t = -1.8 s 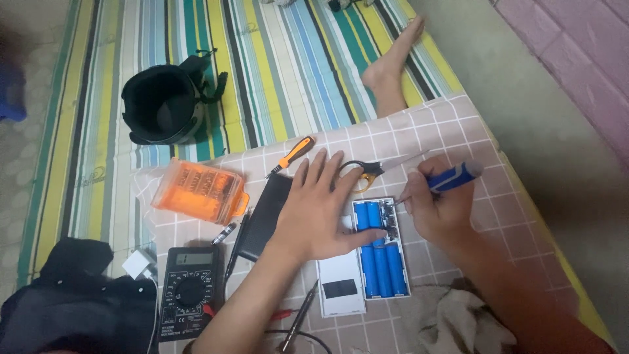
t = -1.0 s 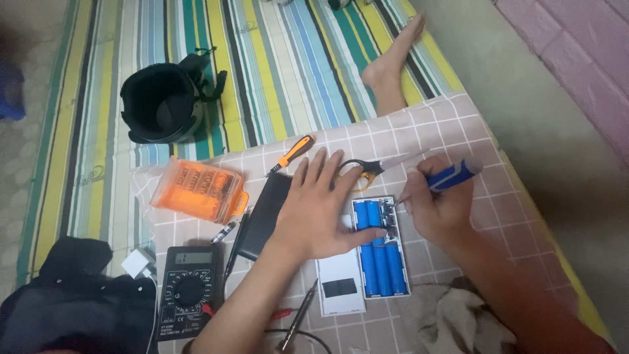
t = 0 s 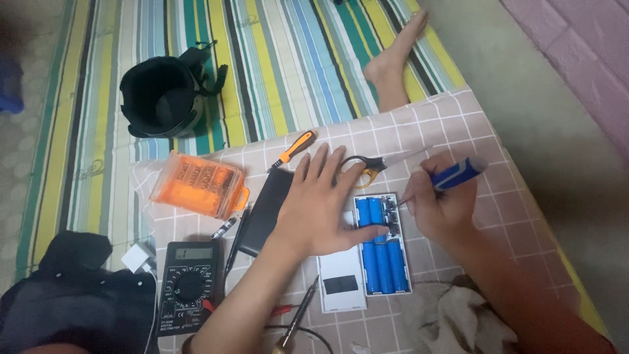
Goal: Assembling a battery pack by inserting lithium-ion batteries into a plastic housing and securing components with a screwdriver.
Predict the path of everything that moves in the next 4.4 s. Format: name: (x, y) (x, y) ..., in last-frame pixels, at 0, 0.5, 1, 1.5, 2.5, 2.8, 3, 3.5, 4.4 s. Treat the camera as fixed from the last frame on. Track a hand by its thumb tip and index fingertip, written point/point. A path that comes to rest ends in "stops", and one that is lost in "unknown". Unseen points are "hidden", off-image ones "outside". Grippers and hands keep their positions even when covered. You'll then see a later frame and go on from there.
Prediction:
left hand: (384, 231)/(364, 163) (384, 231)/(363, 163) (386, 251)/(362, 162) (385, 252)/(361, 163) (383, 231)/(362, 163) stops
right hand: (412, 171)/(414, 180) (410, 172)/(413, 178) (417, 170)/(419, 182) (410, 172)/(414, 182) (418, 178)/(413, 181) (428, 172)/(424, 180) (425, 173)/(423, 180) (413, 172)/(416, 182) (414, 172)/(417, 183)

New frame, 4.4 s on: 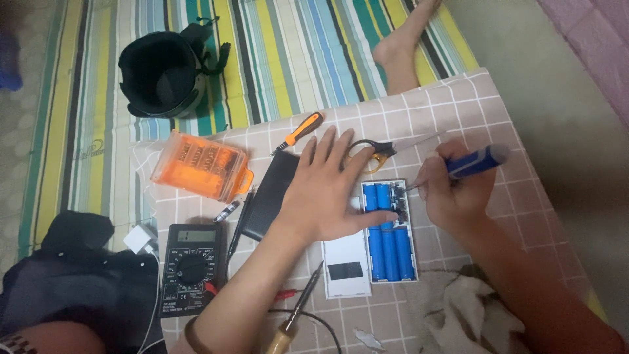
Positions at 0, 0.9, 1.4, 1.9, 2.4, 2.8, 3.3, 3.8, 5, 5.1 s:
blue-handled screwdriver: (457, 170) (457, 171) (452, 178) (444, 177) (443, 177) (442, 177) (442, 178) (452, 176) (445, 173) (444, 174)
left hand: (392, 216)/(371, 148) (392, 216)/(372, 147) (392, 218)/(372, 147) (392, 219)/(371, 147) (390, 229)/(380, 179) (387, 214)/(375, 179) stops
right hand: (427, 157)/(429, 169) (427, 159)/(430, 168) (427, 169)/(421, 168) (415, 167)/(417, 172) (419, 166)/(417, 168) (419, 161)/(414, 174) (421, 162)/(410, 176) (434, 152)/(407, 184) (427, 152)/(406, 181) (428, 154)/(405, 184)

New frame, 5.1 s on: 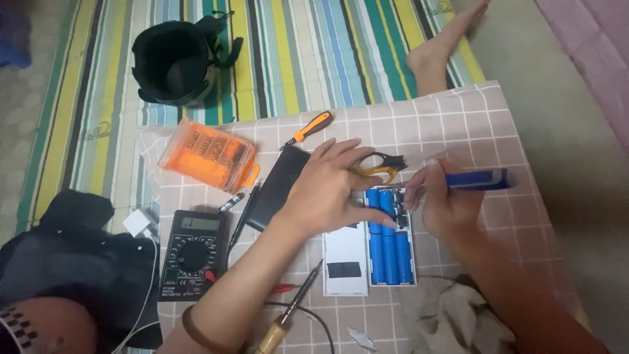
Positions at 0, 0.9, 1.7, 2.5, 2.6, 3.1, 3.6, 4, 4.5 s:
left hand: (391, 221)/(382, 184) (392, 219)/(382, 185) (384, 191)/(381, 182) (378, 187)/(374, 183) stops
right hand: (435, 161)/(410, 189) (434, 163)/(413, 198) (428, 166)/(408, 198) (430, 162)/(408, 193) (429, 163)/(407, 192) (430, 162)/(408, 196) (427, 165)/(407, 198) (427, 164)/(404, 198) (423, 171)/(410, 196)

